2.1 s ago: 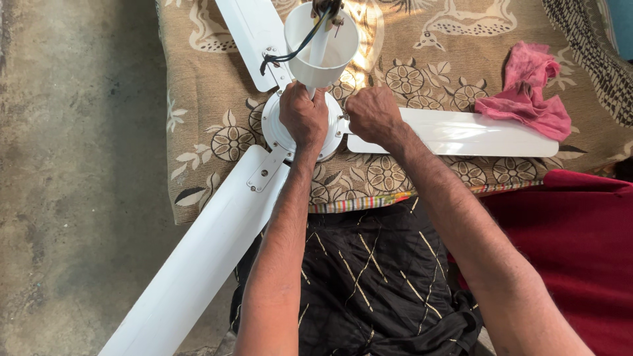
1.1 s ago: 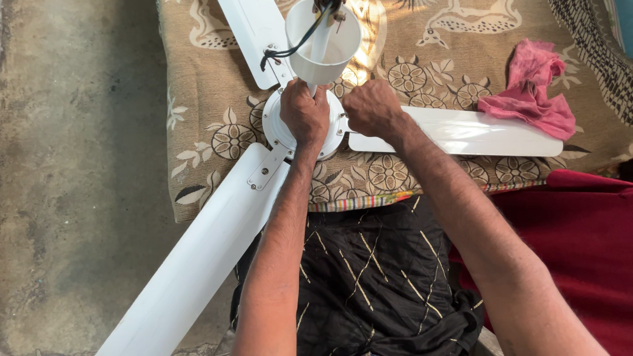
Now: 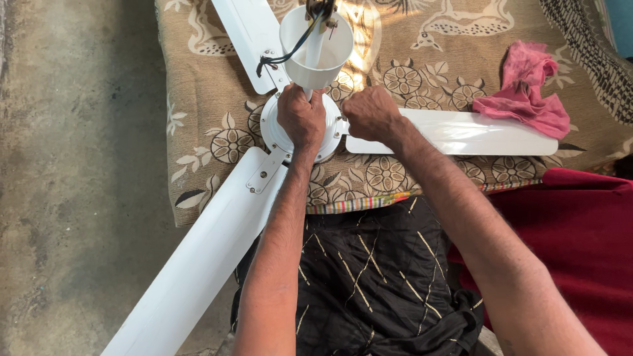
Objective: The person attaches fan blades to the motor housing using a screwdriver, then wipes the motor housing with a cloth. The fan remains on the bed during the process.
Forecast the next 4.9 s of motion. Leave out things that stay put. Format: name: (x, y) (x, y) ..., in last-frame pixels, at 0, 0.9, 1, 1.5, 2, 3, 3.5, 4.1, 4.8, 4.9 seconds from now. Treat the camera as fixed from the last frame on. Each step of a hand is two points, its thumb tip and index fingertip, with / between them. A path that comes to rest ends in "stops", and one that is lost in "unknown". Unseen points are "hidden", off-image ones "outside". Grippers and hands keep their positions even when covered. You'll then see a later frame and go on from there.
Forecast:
red-handled screwdriver: (343, 118) (351, 120) (363, 111) (379, 174) (377, 174) (381, 172) (382, 170) (370, 169) (377, 148) (378, 145)
white ceiling fan with downrod: (301, 122) (301, 125) (299, 124) (306, 126) (309, 126) (315, 132) (396, 193) (396, 193) (300, 162) (301, 155)
left hand: (321, 86)/(311, 86) (319, 85)/(315, 90) (318, 86)/(315, 90) (326, 93)/(308, 78) (355, 144)/(352, 146) (335, 154)/(333, 156) outside outside outside outside
right hand: (360, 113)/(364, 121) (362, 115)/(363, 120) (371, 113)/(372, 118) (382, 175)/(385, 174) (375, 180)/(387, 176) (374, 175)/(386, 175) (380, 172)/(388, 173) (368, 178)/(375, 178) (374, 184)/(377, 193) (374, 190)/(375, 196)

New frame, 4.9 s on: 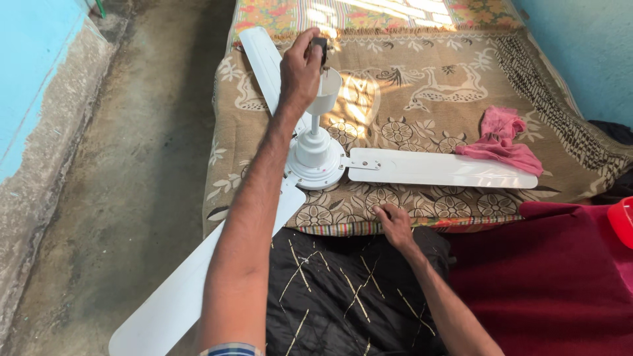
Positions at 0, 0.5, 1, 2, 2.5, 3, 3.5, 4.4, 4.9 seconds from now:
red-handled screwdriver: (376, 157) (379, 134) (374, 126) (371, 115) (380, 95) (361, 60) (360, 51) (357, 56) (356, 56)
black rubber shackle roller: (319, 47) (336, 74) (334, 51) (331, 59) (325, 67) (336, 73) stops
left hand: (318, 51)/(318, 32) (342, 83)/(330, 62) (338, 80)/(315, 64) (337, 61)/(327, 59) (312, 55)/(327, 61) (326, 61)/(328, 65) (330, 67)/(326, 63) (323, 68)/(322, 60) (324, 58)/(321, 67)
right hand: (376, 207)/(379, 214) (386, 140)/(384, 145) (380, 130)/(378, 136) (379, 117)/(374, 122) (375, 109)/(373, 112) (349, 70)/(349, 69) (348, 65)/(348, 69) (345, 65)/(345, 73) (345, 66)/(346, 74)

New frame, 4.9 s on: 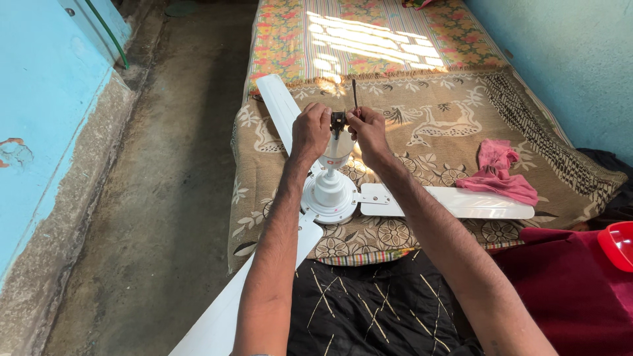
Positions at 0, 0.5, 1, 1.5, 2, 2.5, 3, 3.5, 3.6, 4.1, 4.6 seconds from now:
left hand: (327, 108)/(325, 115) (326, 107)/(324, 114) (327, 111)/(329, 108) (327, 113)/(328, 107) (327, 109)/(327, 105) (328, 111)/(328, 108) (328, 109)/(327, 115) (362, 130)/(327, 93) (421, 258)/(403, 189) (422, 337)/(438, 311) (326, 119)/(327, 107)

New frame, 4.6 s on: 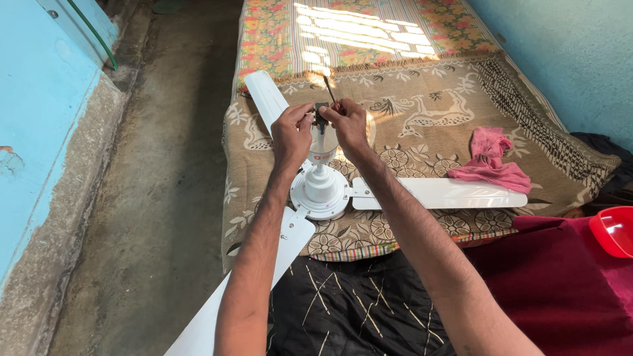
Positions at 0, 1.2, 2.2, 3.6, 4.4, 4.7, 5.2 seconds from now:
left hand: (311, 118)/(311, 105) (309, 109)/(309, 99) (309, 109)/(306, 111) (308, 113)/(309, 106) (302, 109)/(305, 113) (308, 113)/(307, 109) (310, 112)/(310, 110)

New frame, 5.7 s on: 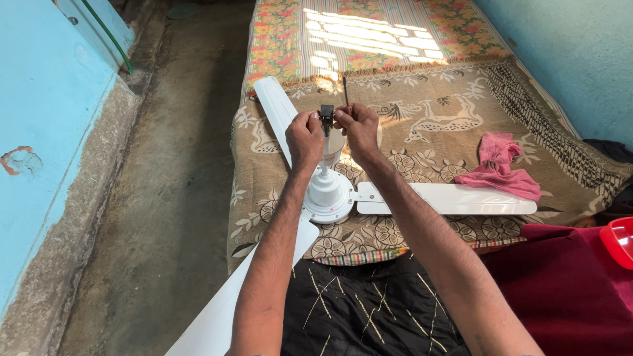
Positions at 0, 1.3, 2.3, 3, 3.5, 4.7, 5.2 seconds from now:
red-handled screwdriver: (346, 99) (377, 172) (364, 160) (372, 161) (376, 171) stops
black rubber shackle roller: (326, 112) (325, 113) (325, 113) (325, 113) (322, 114) (361, 206) (359, 209)
left hand: (314, 115)/(317, 114) (309, 155)/(307, 150) (319, 158)/(324, 152) (313, 144)/(316, 147) (331, 136)/(317, 105) (326, 108)/(323, 97) (331, 113)/(333, 97)
right hand: (338, 112)/(337, 113) (377, 174)/(375, 173) (360, 171)/(361, 172) (370, 172)/(368, 169) (331, 119)/(329, 104) (364, 210)/(361, 205) (359, 214)/(358, 206)

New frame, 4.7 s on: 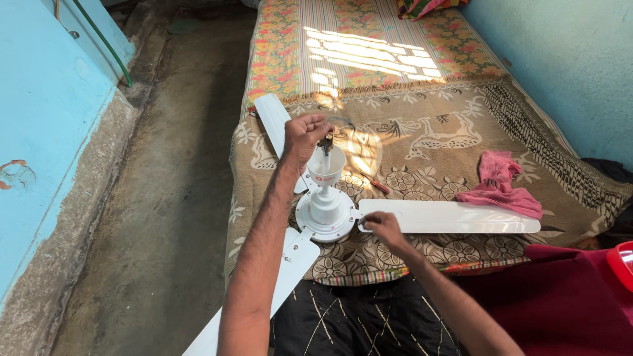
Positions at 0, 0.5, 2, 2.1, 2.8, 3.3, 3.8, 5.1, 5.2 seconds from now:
pink cloth: (498, 187) (498, 187) (464, 130) (396, 142) (350, 193) (349, 217) (337, 191) (326, 157) (331, 159)
black rubber shackle roller: (363, 222) (361, 224) (354, 234) stops
white ceiling fan with downrod: (326, 211) (329, 209) (333, 210) (331, 213) (326, 222) (326, 222) (326, 228) (324, 216) (324, 217)
left hand: (330, 125)/(327, 115) (335, 130)/(337, 114) (323, 174)/(323, 168) (324, 176)/(328, 172) (293, 174)/(317, 166) (306, 170)/(318, 163) (333, 190)/(335, 179) (338, 177)/(313, 147) (338, 176)/(319, 155)
right hand: (366, 225)/(362, 219) (360, 229)/(359, 221) (425, 149)/(425, 145) (365, 164)/(371, 154) (353, 220)/(350, 184) (352, 230)/(349, 223) (327, 184)/(333, 164) (330, 144)/(334, 133) (327, 145)/(332, 131)

